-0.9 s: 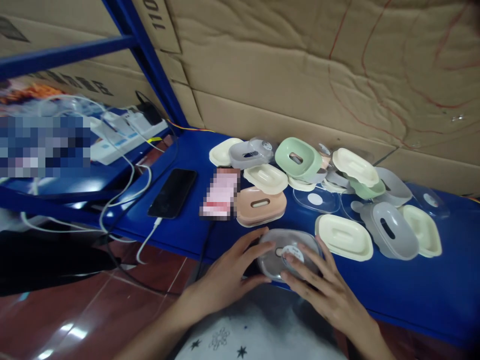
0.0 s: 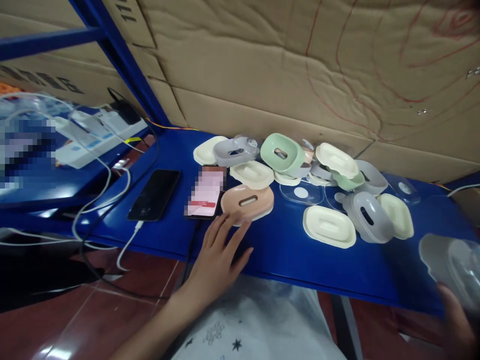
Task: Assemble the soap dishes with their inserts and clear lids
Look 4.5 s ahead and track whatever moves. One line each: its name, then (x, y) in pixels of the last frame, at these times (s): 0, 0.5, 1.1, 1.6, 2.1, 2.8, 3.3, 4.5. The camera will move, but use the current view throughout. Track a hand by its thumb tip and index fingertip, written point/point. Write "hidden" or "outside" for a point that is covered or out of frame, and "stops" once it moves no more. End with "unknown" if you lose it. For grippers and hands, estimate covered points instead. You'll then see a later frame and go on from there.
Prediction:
gray soap dish with clear lid: (347, 253) (447, 259) stops
peach soap dish insert: (247, 202) (261, 231) (252, 218) (274, 238) (272, 239) (272, 239) (274, 239) (277, 245)
cream soap dish base: (259, 215) (270, 255) (291, 242) (276, 258) hidden hidden hidden hidden
clear lid with sticker: (301, 192) (301, 192) (301, 192) (301, 192) (301, 192) (294, 219) (276, 235) (281, 242)
left hand: (246, 244)/(251, 221) (246, 251)/(254, 243) (241, 238)/(249, 230) (258, 262)/(266, 255) (256, 260)/(267, 257) (253, 257)/(263, 248) (255, 256)/(261, 237) (256, 265)/(264, 242)

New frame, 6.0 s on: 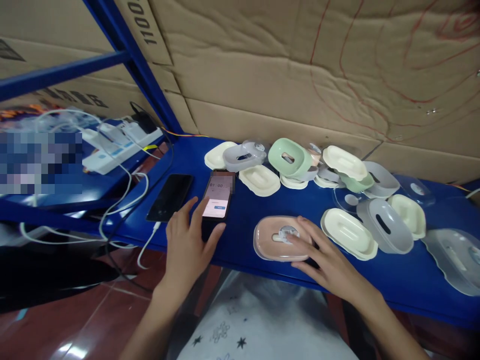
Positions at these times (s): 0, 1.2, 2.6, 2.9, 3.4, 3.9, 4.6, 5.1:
left hand: (220, 221)/(208, 198) (198, 176)/(209, 167) (213, 184)/(220, 174) (219, 189)/(226, 190) (234, 217)/(244, 196) (275, 258)/(283, 233) (274, 257)/(279, 224) (275, 260)/(285, 240)
right hand: (298, 259)/(286, 236) (299, 263)/(289, 240) (299, 261)/(289, 238) (300, 261)/(289, 238) (299, 262)/(289, 239) (298, 260)/(295, 229) unknown

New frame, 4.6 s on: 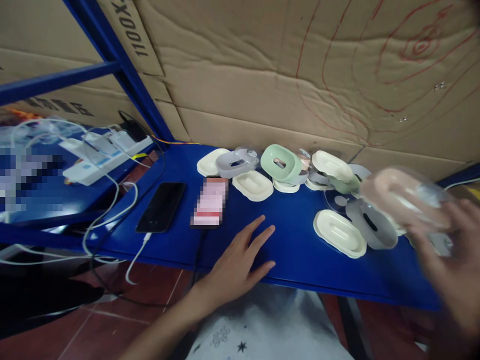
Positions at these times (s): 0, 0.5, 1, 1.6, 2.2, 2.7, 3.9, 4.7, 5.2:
gray soap dish insert: (371, 223) (371, 223) (372, 222) (295, 223) (294, 238) (286, 244) (284, 247) (335, 225) (427, 188)
cream soap dish base: (340, 233) (340, 233) (340, 233) (275, 232) (281, 259) (284, 244) hidden hidden hidden
clear lid with sticker: (341, 201) (341, 201) (341, 201) (341, 201) (341, 201) (341, 201) (289, 245) (340, 222) (431, 185)
left hand: (270, 261)/(273, 227) (271, 264)/(280, 243) (271, 265)/(279, 247) (271, 263)/(282, 238) (266, 261)/(278, 249) (270, 262)/(279, 253) (272, 272)/(278, 244) (270, 274)/(279, 241) (269, 272)/(280, 254)

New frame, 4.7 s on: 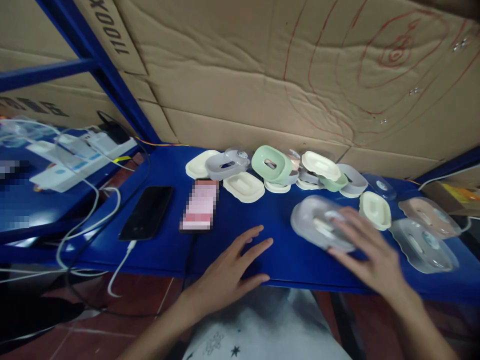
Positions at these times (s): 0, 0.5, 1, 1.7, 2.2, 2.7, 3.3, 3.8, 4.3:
gray soap dish insert: (323, 224) (406, 185) (395, 181) (395, 187) stops
clear lid with sticker: (328, 220) (410, 182) (398, 179) (398, 183) stops
cream soap dish base: (375, 210) (375, 210) (375, 210) (375, 210) (359, 218) (269, 247) (264, 264) (270, 247) (263, 249)
green soap dish insert: (271, 164) (271, 164) (271, 164) (271, 164) (271, 164) (271, 164) (276, 241) (274, 246) (272, 247)
left hand: (263, 275)/(270, 242) (262, 274)/(272, 255) (263, 274)/(273, 258) (264, 275)/(273, 259) (264, 275)/(274, 256) (266, 276)/(275, 257) (263, 267)/(273, 242) (266, 268)/(275, 251) (263, 268)/(270, 255)
right hand: (333, 247)/(336, 220) (405, 182)/(418, 177) (393, 178)/(409, 177) (392, 182)/(405, 181) (337, 233)/(339, 221) (258, 204)/(251, 189) (294, 261)/(282, 247) (285, 230)/(272, 219) (231, 170)/(233, 147)

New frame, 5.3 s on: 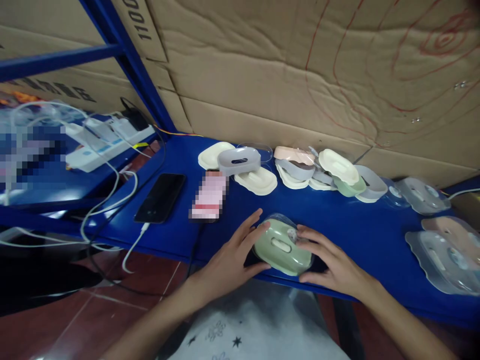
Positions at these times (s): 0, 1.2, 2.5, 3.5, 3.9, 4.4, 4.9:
green soap dish insert: (283, 247) (312, 237) (383, 224) stops
clear lid with sticker: (283, 238) (318, 234) (389, 221) stops
cream soap dish base: (257, 180) (257, 180) (283, 221) (276, 226) (277, 224) hidden hidden
green soap dish insert: (350, 185) (350, 185) (295, 208) (281, 212) (282, 211) (280, 207) (283, 207)
left hand: (265, 263)/(270, 227) (265, 259)/(274, 230) (280, 238)/(288, 234) (268, 227)/(272, 220) (269, 224)/(273, 221) (209, 154)/(205, 147) (247, 181)/(246, 171)
right hand: (302, 273)/(296, 244) (319, 260)/(316, 236) (313, 230)/(312, 214) (294, 237)/(281, 220) (292, 234)/(280, 220) (294, 229)/(281, 215) (295, 228)/(284, 216)

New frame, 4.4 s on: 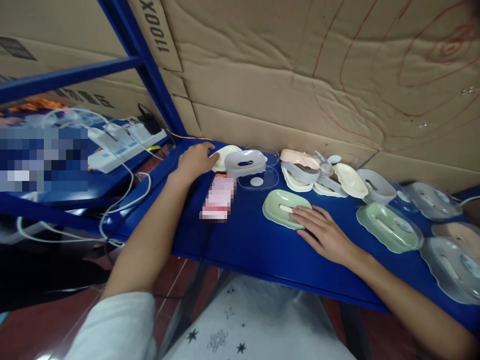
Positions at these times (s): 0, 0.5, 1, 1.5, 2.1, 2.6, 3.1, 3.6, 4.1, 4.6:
green soap dish insert: (287, 209) (290, 209) (292, 209) (292, 209) (290, 211) (289, 215) (328, 207) (337, 211) stops
clear lid with sticker: (258, 179) (259, 180) (289, 192) (289, 216) (291, 205) (291, 209) (332, 204) (339, 207) stops
gray soap dish insert: (245, 163) (245, 163) (245, 163) (245, 163) (245, 163) (245, 163) (245, 163) (248, 149) (268, 175) (264, 175)
cream soap dish base: (223, 158) (223, 158) (223, 158) (223, 158) (223, 158) (223, 158) (223, 158) (223, 158) (223, 158) (231, 151)
left hand: (218, 157)/(214, 150) (255, 183)/(253, 173) (275, 190)/(277, 192) (278, 190)/(289, 192) (272, 216)/(278, 200) (272, 224)/(278, 212) (258, 187)/(262, 180) (256, 178)/(263, 168) (257, 173)/(259, 174) (226, 159)/(227, 158)
right hand: (301, 231)/(288, 217) (302, 230)/(290, 217) (309, 227)/(300, 230) (306, 233)/(304, 218) (304, 230)/(300, 205) (298, 239)/(292, 216) (323, 219)/(321, 211) (306, 227)/(301, 218) (301, 233)/(292, 221) (285, 210)/(273, 192)

